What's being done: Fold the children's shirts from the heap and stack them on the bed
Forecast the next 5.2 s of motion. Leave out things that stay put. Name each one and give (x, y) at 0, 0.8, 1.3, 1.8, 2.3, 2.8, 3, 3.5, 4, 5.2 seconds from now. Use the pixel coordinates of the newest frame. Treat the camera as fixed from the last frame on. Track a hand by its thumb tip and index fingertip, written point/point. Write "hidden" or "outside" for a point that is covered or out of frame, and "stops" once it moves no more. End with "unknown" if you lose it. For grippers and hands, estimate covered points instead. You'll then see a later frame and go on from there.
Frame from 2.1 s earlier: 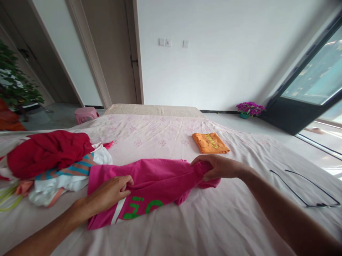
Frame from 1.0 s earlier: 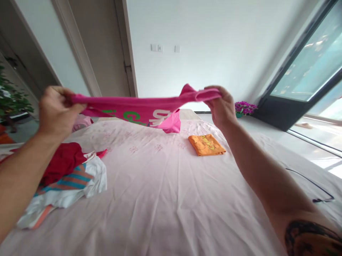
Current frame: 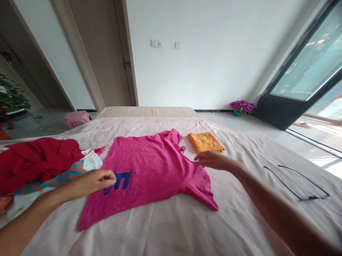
right hand: (202, 164)/(195, 164) (185, 135)/(183, 132) (174, 148)/(176, 141) (176, 167)/(176, 156) (202, 167)/(203, 166) (202, 201)/(200, 197) (198, 197)/(194, 196) (199, 191)/(193, 187) (195, 196)/(192, 195) (201, 168)/(199, 160)

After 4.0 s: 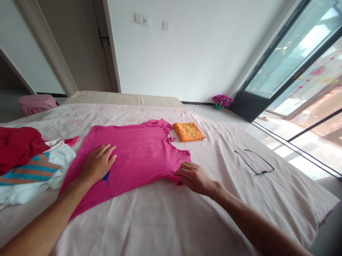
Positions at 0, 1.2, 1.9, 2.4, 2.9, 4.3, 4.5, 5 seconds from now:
pink printed T-shirt: (136, 159) (139, 159) (137, 160) (135, 160) (132, 147) (132, 159) stops
left hand: (115, 155)/(115, 147) (115, 155)/(115, 147) (111, 164)/(113, 151) unknown
right hand: (178, 178)/(175, 178) (185, 153)/(183, 146) (188, 160)/(184, 153) (190, 176)/(184, 180) (177, 131)/(174, 129) (171, 139)/(168, 138) (165, 152)/(162, 146) (188, 149)/(187, 144)

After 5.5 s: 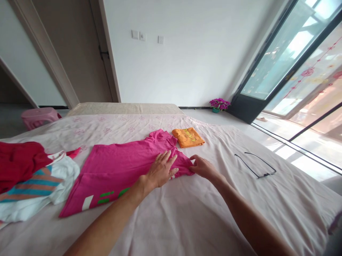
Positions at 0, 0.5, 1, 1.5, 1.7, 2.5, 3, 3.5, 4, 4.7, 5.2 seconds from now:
pink printed T-shirt: (134, 169) (133, 168) (135, 168) (135, 168) (135, 167) (135, 167) (135, 167) (135, 167) (129, 176) (129, 177) (131, 174)
left hand: (177, 171)/(177, 158) (172, 175)/(172, 162) (134, 164)/(136, 156) (127, 165)/(127, 156) (126, 165)/(127, 156) (126, 164)/(127, 156) (101, 149)/(101, 142) (99, 147)/(98, 146) (83, 181)/(86, 178) (78, 183)/(87, 184) (134, 182)/(140, 168)
right hand: (192, 167)/(191, 161) (176, 161)/(172, 160) (180, 145)/(177, 144) (170, 137)/(171, 136) (168, 137)/(167, 135) unknown

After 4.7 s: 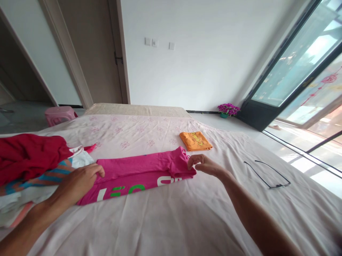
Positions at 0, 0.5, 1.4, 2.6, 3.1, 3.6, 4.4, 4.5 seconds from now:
pink printed T-shirt: (140, 174) (141, 173) (142, 174) (138, 174) (138, 173) (138, 173) (157, 169) (159, 169)
left hand: (95, 176)/(102, 177) (144, 180)/(150, 167) (134, 162)/(137, 164) (100, 172)/(94, 167) unknown
right hand: (196, 167)/(189, 166) (181, 150)/(180, 144) (175, 156)/(171, 154) (166, 169)/(163, 155) stops

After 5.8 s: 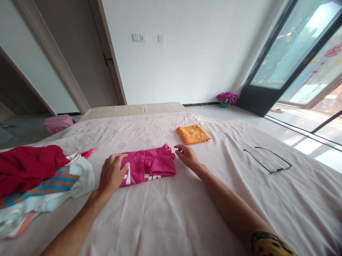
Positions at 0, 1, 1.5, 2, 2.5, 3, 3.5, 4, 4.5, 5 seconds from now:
pink printed T-shirt: (147, 165) (143, 164) (141, 164) (141, 166) (139, 167) (144, 160) (159, 162) (163, 160) stops
left hand: (128, 163)/(127, 156) (149, 172)/(154, 168) (148, 171)/(148, 173) (123, 160)/(119, 156) (121, 165)/(119, 163) (134, 150)/(131, 144) (161, 149)/(157, 141) (161, 154)/(163, 148) (172, 171)/(166, 156) (150, 194)/(159, 186)
right hand: (177, 152)/(174, 148) (173, 165)/(165, 155) (163, 168)/(157, 167) (151, 173)/(146, 158) (149, 181)/(143, 165) (148, 182)/(145, 168) (164, 162)/(161, 165) (167, 155)/(164, 152) (162, 153)/(158, 146) (162, 156)/(160, 147)

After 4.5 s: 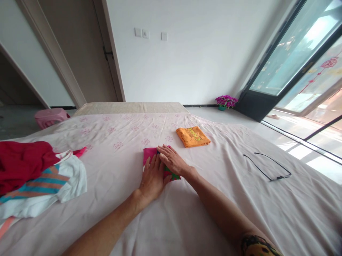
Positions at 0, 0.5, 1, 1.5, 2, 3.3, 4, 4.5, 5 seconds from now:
pink printed T-shirt: (161, 164) (161, 164) (161, 164) (161, 166) (159, 164) (192, 135) stops
dark red garment: (24, 163) (24, 163) (24, 163) (24, 163) (24, 163) (24, 163) (24, 163) (30, 156) (38, 148)
left hand: (171, 176)/(166, 159) (147, 202)/(157, 192) (141, 193)/(151, 191) (138, 189)/(148, 177) (137, 188)/(146, 177) (141, 187)/(148, 181) (123, 172)/(129, 165) unknown
right hand: (161, 156)/(157, 148) (161, 159)/(159, 148) (162, 163)/(168, 150) (162, 159)/(166, 161) (164, 161)/(162, 156) (194, 127)/(195, 124) (173, 139)/(170, 134) (163, 159)/(160, 151) (163, 159)/(160, 153)

